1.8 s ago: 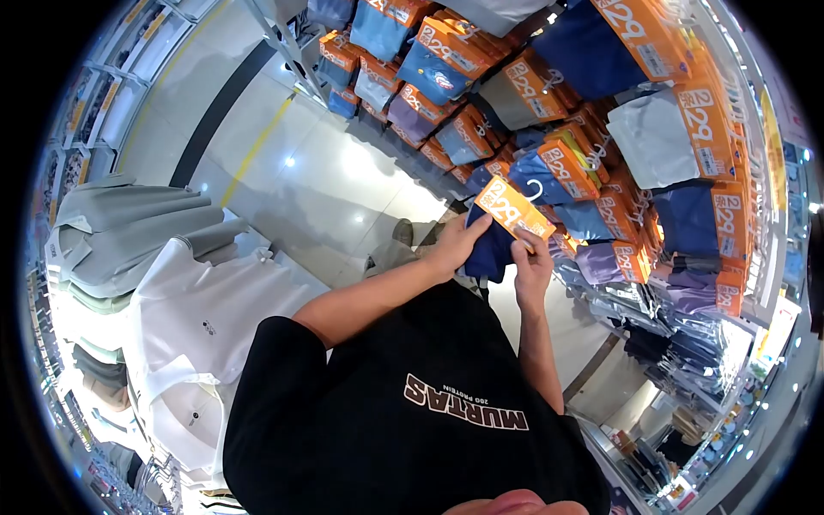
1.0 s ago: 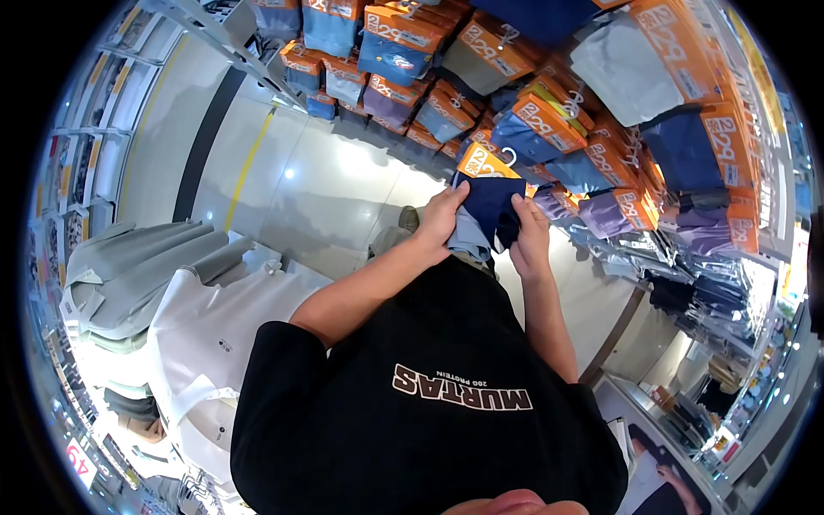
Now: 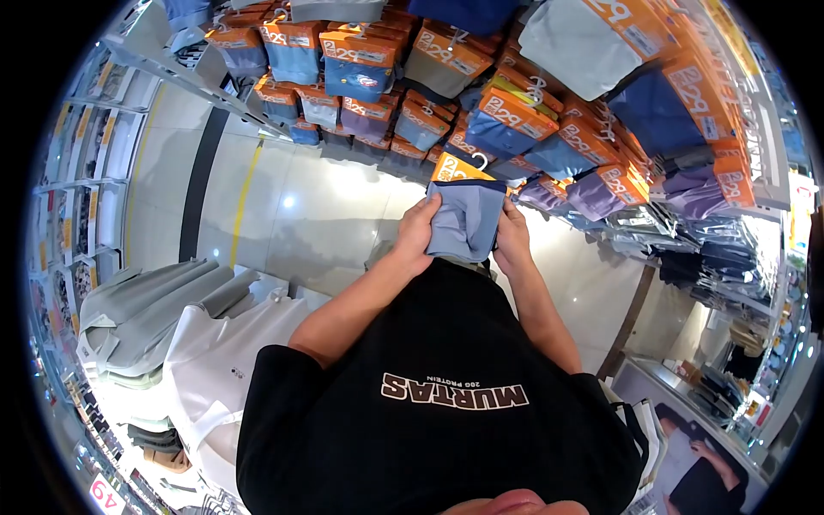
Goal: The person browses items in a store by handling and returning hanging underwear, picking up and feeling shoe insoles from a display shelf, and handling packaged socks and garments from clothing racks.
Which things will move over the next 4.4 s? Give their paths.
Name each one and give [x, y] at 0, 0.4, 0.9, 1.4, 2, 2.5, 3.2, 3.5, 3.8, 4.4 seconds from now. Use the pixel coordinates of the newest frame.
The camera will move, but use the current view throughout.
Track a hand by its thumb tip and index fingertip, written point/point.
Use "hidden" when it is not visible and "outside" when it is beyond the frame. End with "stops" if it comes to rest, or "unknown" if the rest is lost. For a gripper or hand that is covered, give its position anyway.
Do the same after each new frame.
navy underwear pack: [465, 212] [459, 205] [448, 92] [439, 82] [442, 75] stops
blue printed underwear pack: [357, 68] [357, 68] [357, 68] [357, 68] [357, 68] [357, 68] [345, 66] [348, 87] [333, 116] [321, 107]
left hand: [434, 191]/[454, 195] [446, 202]/[450, 197] [414, 203]/[419, 202] [402, 216]/[405, 217] [386, 220]/[388, 222] [320, 260]/[317, 265] [300, 197]/[302, 202] [304, 166]/[304, 164] [304, 125]/[311, 119] [287, 111]/[314, 123]
right hand: [491, 199]/[483, 190] [481, 199]/[475, 189] [465, 91]/[458, 84] [445, 109]/[452, 83] [414, 172]/[417, 153] [365, 86]/[397, 51] [356, 64]/[372, 56] [360, 71]/[366, 61] [351, 82]/[357, 72] [313, 145]/[322, 113]

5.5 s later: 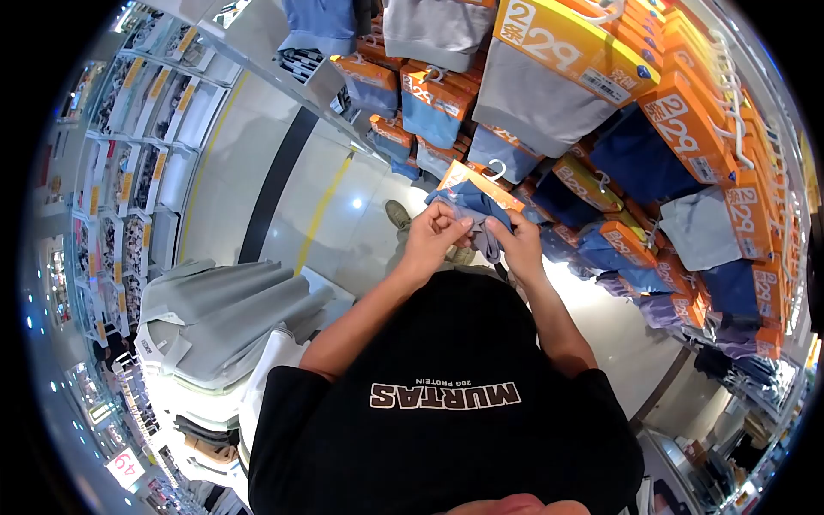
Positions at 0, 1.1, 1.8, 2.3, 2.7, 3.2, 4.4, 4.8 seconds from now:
blue printed underwear pack: [475, 209] [489, 217] [499, 158] stops
grey and pink underwear pack: [556, 81] [556, 81] [556, 81] [556, 81] [544, 73] [561, 73] [481, 228] [476, 229]
left hand: [466, 219]/[460, 220] [467, 224]/[469, 216] outside [439, 506]/[466, 483] [489, 304]/[489, 298] [479, 302]/[478, 295] [462, 217]/[482, 236] [440, 217]/[465, 234]
right hand: [489, 222]/[486, 217] [512, 215]/[507, 206] [511, 182]/[517, 167] [541, 198]/[551, 177] [587, 103]/[624, 86] [616, 86]/[617, 76] [471, 265]/[481, 229] [503, 220]/[491, 225]

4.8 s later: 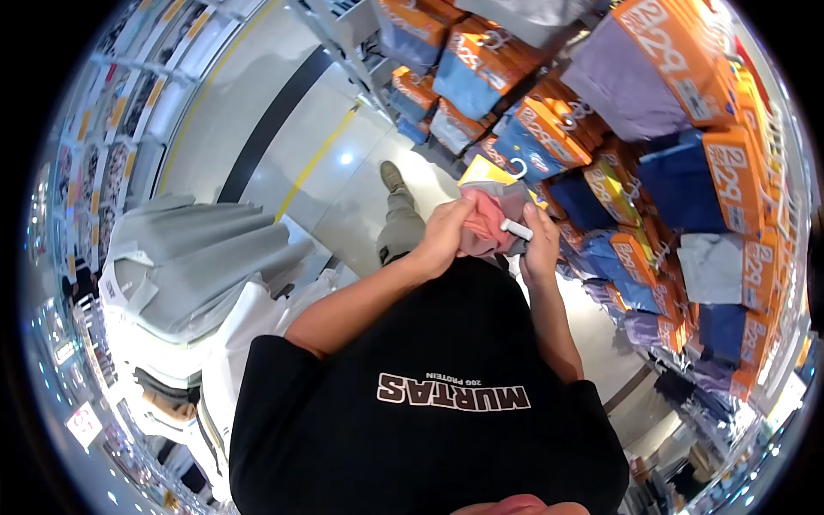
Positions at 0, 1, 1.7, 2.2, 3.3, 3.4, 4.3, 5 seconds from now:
grey and pink underwear pack: [496, 210] [510, 203] [641, 129] [627, 73] [635, 89] stops
light blue underwear pack: [471, 76] [471, 76] [471, 76] [471, 76] [464, 82] [459, 85] [493, 197] [483, 203]
left hand: [469, 190]/[490, 213] [485, 207]/[488, 197] [485, 216]/[489, 220] [460, 191]/[463, 191] [460, 76]/[449, 55] [454, 84]/[440, 66] [475, 192]/[487, 201] [470, 178]/[489, 199]
right hand: [530, 207]/[515, 209] [523, 214]/[521, 210] [668, 175]/[677, 164] [655, 116]/[664, 101] [577, 216]/[588, 200] [563, 213]/[572, 194] [521, 196]/[521, 183] [506, 207]/[505, 202]

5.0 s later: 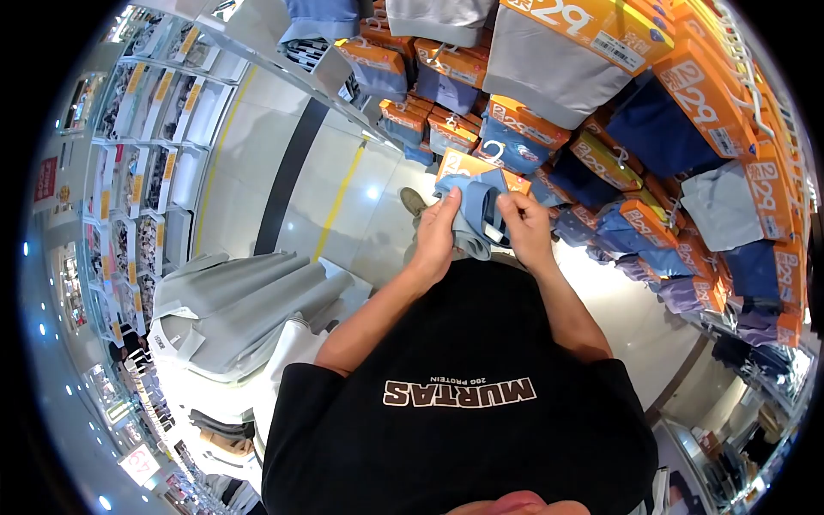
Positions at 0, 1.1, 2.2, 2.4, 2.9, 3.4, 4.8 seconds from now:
light blue underwear pack: [478, 206] [439, 153] [360, 76] stops
slate underwear pack with dark waistband: [377, 71] [377, 71] [365, 68] [362, 73] [327, 137] [349, 140] [313, 139]
left hand: [451, 186]/[476, 200] [411, 194]/[423, 196] [347, 65]/[344, 48] [348, 65]/[351, 49] [310, 119]/[319, 111] [318, 142]/[337, 144] [307, 146]/[316, 151]
right hand: [494, 204]/[496, 200] [462, 135]/[452, 128] [426, 135]/[437, 121] [419, 155]/[431, 141] [331, 131]/[349, 96] [369, 129]/[375, 117] [324, 136]/[322, 141]

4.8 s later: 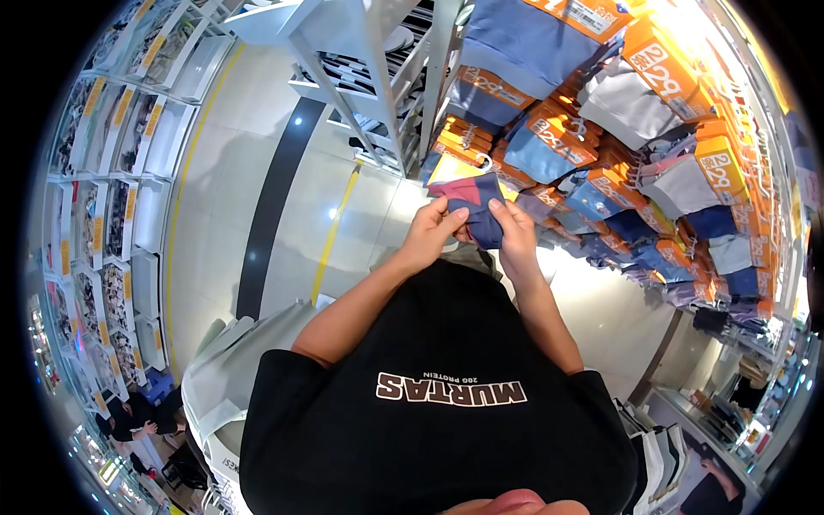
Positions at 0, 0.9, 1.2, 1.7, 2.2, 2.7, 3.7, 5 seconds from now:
slate underwear pack with dark waistband: [469, 202] [485, 130] [481, 114] [484, 106] stops
plain blue underwear pack: [538, 36] [538, 36] [538, 36] [538, 36] [535, 24] [493, 174] [468, 200] [504, 160]
left hand: [464, 210]/[468, 216] [435, 194]/[439, 196] [442, 206]/[447, 210] [446, 211]/[450, 215] [441, 209]/[446, 210] [465, 191]/[477, 183] [444, 181]/[461, 184] [434, 186]/[445, 197]
right hand: [493, 203]/[479, 205] [511, 127]/[501, 118] [496, 137]/[506, 126] [586, 51]/[644, 37] [592, 27]/[596, 9] [534, 152]/[540, 126] [501, 199]/[488, 200] [536, 162]/[535, 151]

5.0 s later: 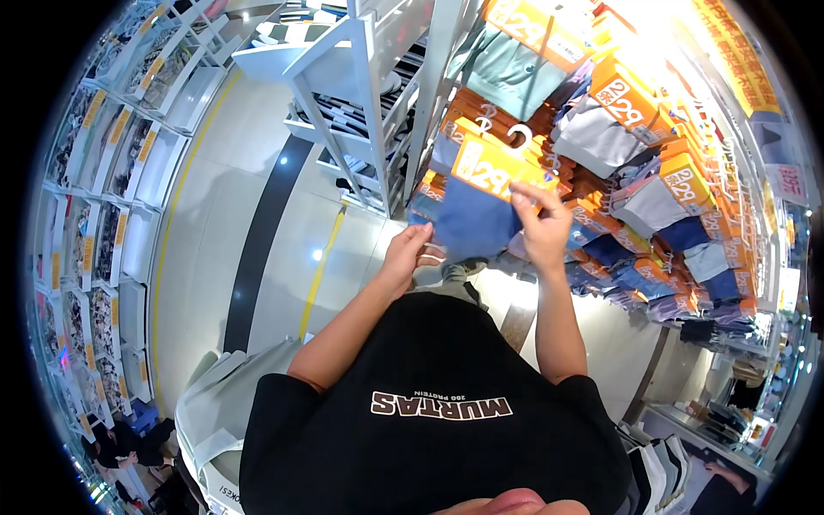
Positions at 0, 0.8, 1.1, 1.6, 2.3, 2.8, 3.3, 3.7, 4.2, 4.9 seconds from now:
plain blue underwear pack: [487, 197] [509, 70] stops
grey underwear pack with dark waistband: [612, 122] [612, 122] [605, 122] [608, 133] [489, 224] [468, 225] [466, 225] [469, 224] [474, 224] [622, 138]
left hand: [423, 223]/[434, 234] [427, 239]/[431, 247] [439, 240]/[442, 248] [436, 238]/[441, 244] [462, 219]/[475, 217] [442, 211]/[459, 212] [439, 222]/[458, 228] [450, 219]/[464, 225] [429, 219]/[448, 225] [425, 245]/[425, 248]
right hand: [516, 197]/[514, 187] [584, 120]/[602, 102] [638, 127]/[682, 136] [654, 148]/[668, 141] [519, 224]/[518, 207] [482, 240]/[487, 234] [485, 240]/[485, 238] [479, 240]/[482, 236] [492, 242]/[496, 230] [658, 159]/[661, 153]

